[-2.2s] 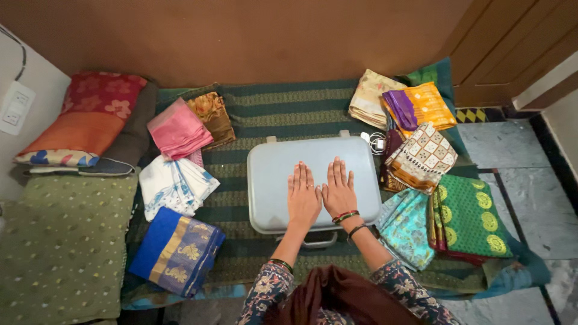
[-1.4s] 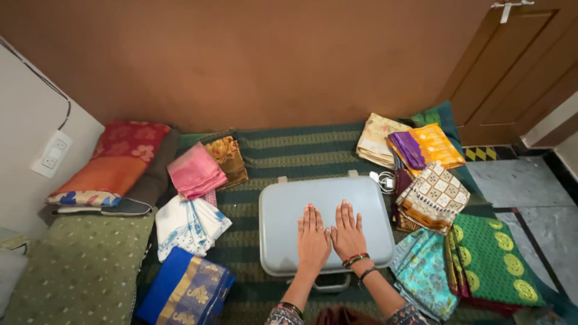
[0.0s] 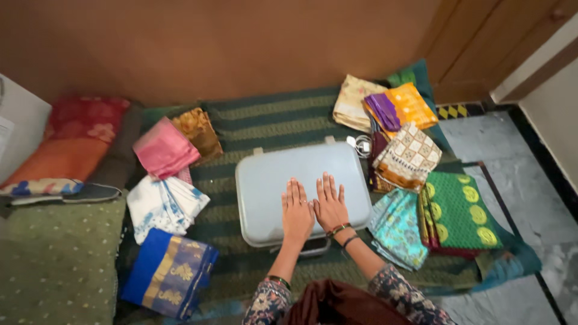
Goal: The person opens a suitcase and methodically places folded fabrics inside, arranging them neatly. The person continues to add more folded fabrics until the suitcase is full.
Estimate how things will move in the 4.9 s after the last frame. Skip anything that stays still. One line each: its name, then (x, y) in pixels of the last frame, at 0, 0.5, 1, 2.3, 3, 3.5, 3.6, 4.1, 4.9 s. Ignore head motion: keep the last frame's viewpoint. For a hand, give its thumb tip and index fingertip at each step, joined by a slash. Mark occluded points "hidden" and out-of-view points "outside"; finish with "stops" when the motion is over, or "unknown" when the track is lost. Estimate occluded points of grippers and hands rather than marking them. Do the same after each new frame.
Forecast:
grey hard-shell suitcase: (303, 191) (303, 191) (303, 191) (290, 193) (294, 193) (287, 171) (286, 163) (280, 130) (280, 137)
left hand: (311, 203)/(298, 184) (317, 235)/(308, 215) (303, 244)/(299, 226) (292, 234)/(280, 253) (286, 236)/(282, 248) (265, 183)/(266, 183) (266, 168)/(268, 168) (221, 130)/(201, 127) (215, 119)/(213, 117)
right hand: (315, 201)/(321, 180) (321, 234)/(322, 215) (320, 241)/(318, 220) (314, 224)/(310, 235) (318, 231)/(316, 239) (307, 171)/(309, 178) (303, 154)/(303, 160) (289, 83)/(289, 93) (332, 133)/(338, 136)

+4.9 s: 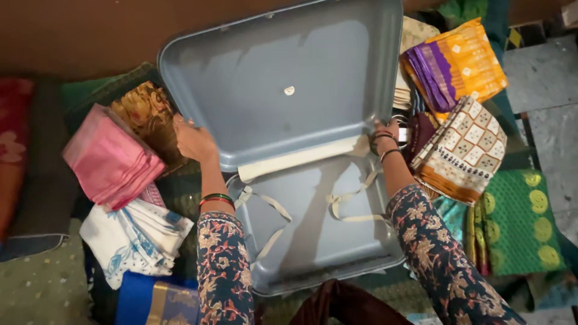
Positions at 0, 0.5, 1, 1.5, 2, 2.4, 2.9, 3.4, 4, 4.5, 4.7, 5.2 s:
grey hard-shell suitcase: (296, 131) (291, 136) (292, 143) (296, 147) (303, 169) stops
cream suitcase strap with buckle: (336, 202) (336, 202) (336, 202) (336, 202) (336, 202) (336, 202) (334, 213) (340, 220) (355, 217) (350, 223) (354, 219) (355, 218)
left hand: (190, 123)/(185, 119) (201, 116)/(183, 106) (211, 129)/(198, 119) (296, 151)/(290, 138) (315, 246)/(311, 229) (324, 249)/(319, 233) (321, 241)/(317, 228) (335, 218)/(332, 209) (333, 230)/(334, 229) (361, 209)/(351, 193) (380, 193)/(364, 182) (362, 201)/(365, 201)
right hand: (375, 115)/(382, 119) (375, 130)/(374, 127) (377, 129)/(380, 130) (373, 133)/(381, 128) (341, 235)/(337, 223) (334, 242)/(328, 225) (328, 238)/(330, 221) (336, 250)/(343, 236) (351, 202)/(343, 206) (343, 242)/(344, 243) (344, 252)/(344, 251) (356, 237)/(360, 235)

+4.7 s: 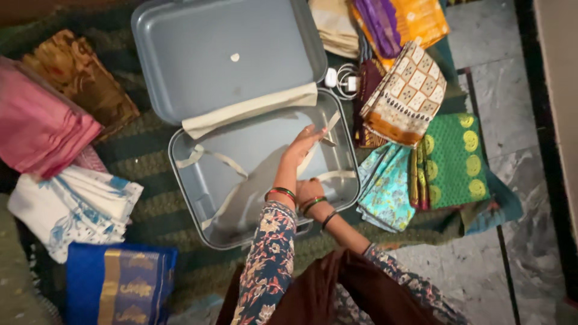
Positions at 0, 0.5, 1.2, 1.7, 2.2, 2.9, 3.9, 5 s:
cream suitcase strap with buckle: (307, 161) (307, 159) (283, 182) (325, 183) (423, 126) (395, 132) stops
cream suitcase strap with buckle: (238, 170) (238, 170) (238, 170) (238, 170) (230, 167) (247, 170) (257, 191) (160, 206)
left hand: (327, 132)/(314, 125) (311, 142)/(314, 142) (271, 191)/(271, 183) (259, 181)/(260, 172) (233, 176)/(228, 167) (270, 179)/(268, 177) (275, 202)/(268, 198) (142, 207)/(146, 197)
right hand: (298, 191)/(298, 190) (309, 176)/(312, 175) (273, 216)/(270, 181) (320, 187)/(313, 181) (450, 110)/(461, 112) (278, 171)/(279, 166) (266, 186)/(266, 186) (264, 186)/(264, 178)

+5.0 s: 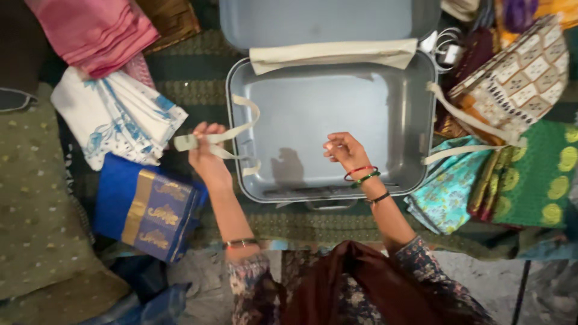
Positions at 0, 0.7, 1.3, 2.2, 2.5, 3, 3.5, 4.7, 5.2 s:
folded blue saree with gold border: (148, 208) (148, 208) (148, 208) (148, 208) (148, 208) (148, 208) (148, 208) (142, 213) (145, 220)
cream suitcase strap with buckle: (217, 140) (190, 162) (200, 149) stops
left hand: (201, 137)/(205, 127) (173, 156)/(175, 158) (318, 139)/(319, 114) (277, 139)/(263, 125) (310, 175)/(299, 180) (322, 179)/(335, 168) (175, 215)/(174, 209) (150, 235)/(148, 254) (154, 242)/(156, 262)
right hand: (330, 148)/(330, 139) (332, 161)/(334, 158) (318, 152)/(310, 135) (380, 151)/(392, 139) (353, 183)/(355, 180) (325, 160)/(322, 147) (265, 155)/(266, 155) (166, 198)/(166, 173) (160, 216)/(161, 207)

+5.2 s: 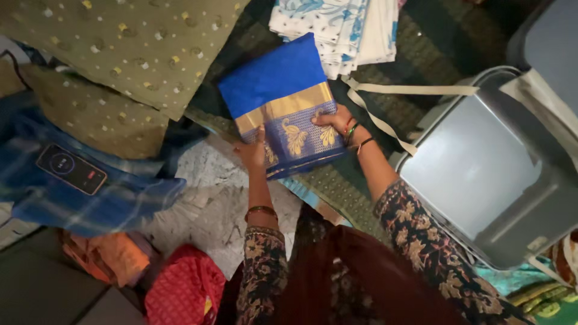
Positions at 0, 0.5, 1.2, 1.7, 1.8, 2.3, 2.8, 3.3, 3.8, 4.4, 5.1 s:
folded blue saree with gold border: (284, 107) (422, 123) (550, 202) (504, 174) (498, 169) (494, 164) (513, 164) stops
left hand: (263, 128)/(237, 141) (365, 130)/(359, 122) (502, 196)/(495, 173) (474, 167)/(474, 146) (464, 162)/(464, 142) (461, 157)/(457, 132) (496, 182)/(518, 159) (474, 181)/(490, 160) (467, 194)/(474, 160) (469, 195)/(474, 160) (444, 194)/(438, 187)
right hand: (316, 122)/(315, 113) (458, 169)/(459, 153) (550, 251)/(555, 242) (502, 212)/(505, 208) (492, 205)/(496, 202) (489, 194)/(496, 189) (491, 199)/(499, 202) (477, 182)/(503, 170) (498, 161)/(523, 143) (501, 175)/(532, 174) (451, 179)/(460, 156)

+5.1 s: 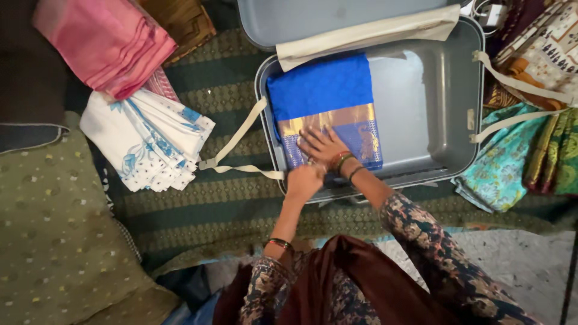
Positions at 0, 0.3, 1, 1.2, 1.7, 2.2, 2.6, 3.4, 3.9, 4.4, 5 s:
left hand: (320, 174)/(316, 168) (311, 140)/(307, 117) (311, 143)/(303, 119) (311, 145)/(304, 121) (308, 147)/(301, 126) (318, 153)/(307, 131) (320, 154)/(308, 135) (325, 103)/(320, 79) (323, 114)/(311, 94) (321, 136)/(307, 116) (317, 142)/(295, 124)
right hand: (311, 160)/(297, 140) (321, 178)/(304, 166) (301, 258)/(279, 233) (299, 246)/(277, 221) (286, 115)/(280, 91) (282, 107)/(273, 80) (281, 118)/(273, 91) (329, 101)/(336, 77) (328, 103)/(334, 80) (331, 131)/(337, 108) (338, 132)/(355, 111)

